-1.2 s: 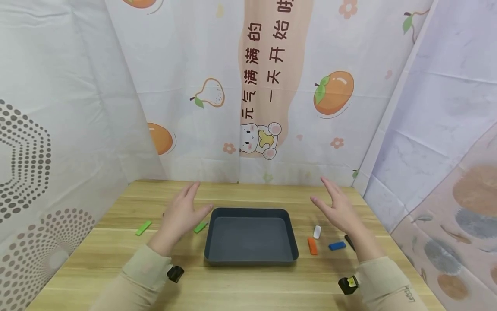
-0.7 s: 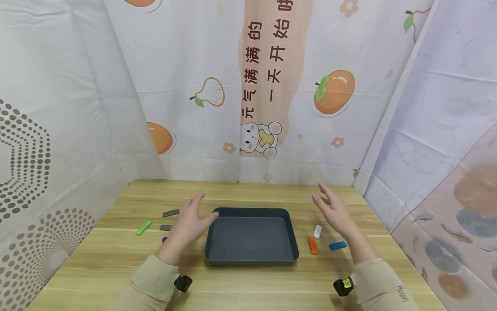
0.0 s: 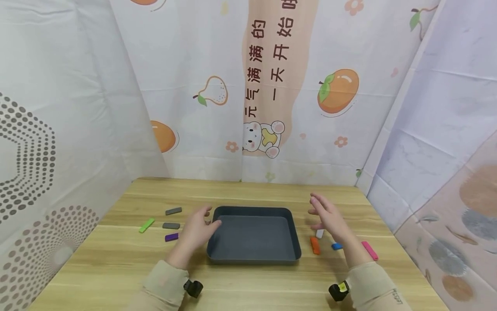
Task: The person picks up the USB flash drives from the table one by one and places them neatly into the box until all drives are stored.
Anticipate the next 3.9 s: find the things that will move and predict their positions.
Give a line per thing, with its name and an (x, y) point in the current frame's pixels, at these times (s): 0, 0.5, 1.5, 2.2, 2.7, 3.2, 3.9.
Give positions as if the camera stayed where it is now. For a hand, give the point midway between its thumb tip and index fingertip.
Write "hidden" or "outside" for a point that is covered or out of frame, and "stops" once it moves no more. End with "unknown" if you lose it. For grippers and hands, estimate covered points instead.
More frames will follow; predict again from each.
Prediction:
left hand: (213, 215) (213, 222) (211, 227) stops
right hand: (312, 197) (308, 202) (301, 205) (317, 193) (324, 199) (331, 209) (333, 216)

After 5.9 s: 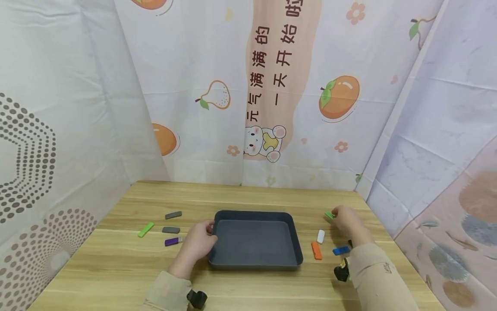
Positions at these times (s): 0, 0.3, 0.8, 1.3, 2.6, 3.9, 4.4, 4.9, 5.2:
green USB flash drive: (330, 216) (324, 208) (315, 198) (303, 195) (272, 205) (266, 223) stops
right hand: (334, 218) (329, 212) (318, 202) (305, 198) (272, 209) (269, 226) stops

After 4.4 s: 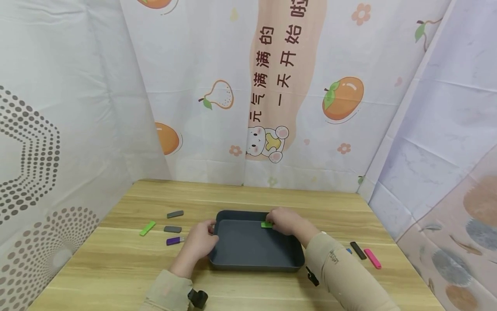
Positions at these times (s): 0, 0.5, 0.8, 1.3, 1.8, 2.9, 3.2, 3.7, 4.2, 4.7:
right hand: (269, 229) (269, 229) (268, 229) (268, 229) (271, 224) (290, 196) (295, 197) (302, 206) (308, 216) (311, 229)

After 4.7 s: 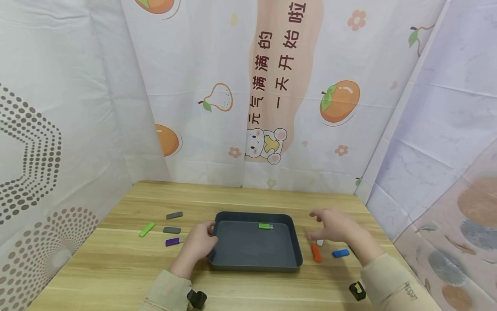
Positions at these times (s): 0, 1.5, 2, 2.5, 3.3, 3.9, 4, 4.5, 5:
right hand: (308, 229) (317, 253) (318, 259) (316, 259) (315, 258) (316, 257) (316, 258) (317, 257) (315, 251)

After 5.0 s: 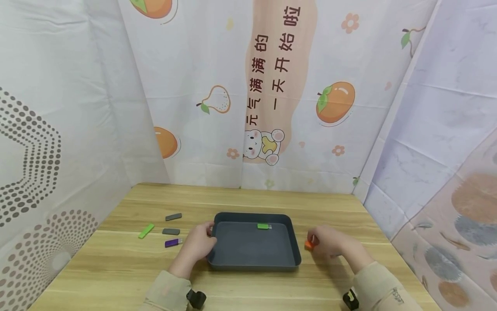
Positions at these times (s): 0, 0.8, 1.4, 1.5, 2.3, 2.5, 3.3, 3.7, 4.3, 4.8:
orange USB flash drive: (310, 245) (307, 228) (306, 218) (305, 216) (296, 210) (292, 211) (279, 213) (275, 217) (269, 222) (265, 226)
right hand: (313, 250) (306, 233) (305, 223) (305, 222) (294, 216) (290, 215) (278, 219) (274, 221) (267, 227) (264, 231)

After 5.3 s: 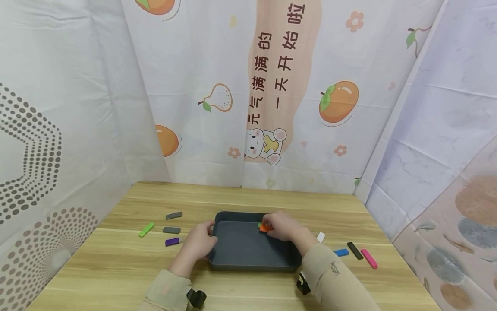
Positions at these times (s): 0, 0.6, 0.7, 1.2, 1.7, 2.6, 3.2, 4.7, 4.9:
right hand: (263, 233) (263, 233) (263, 233) (263, 234) (264, 235) (266, 229) (274, 216) (307, 211) (310, 212)

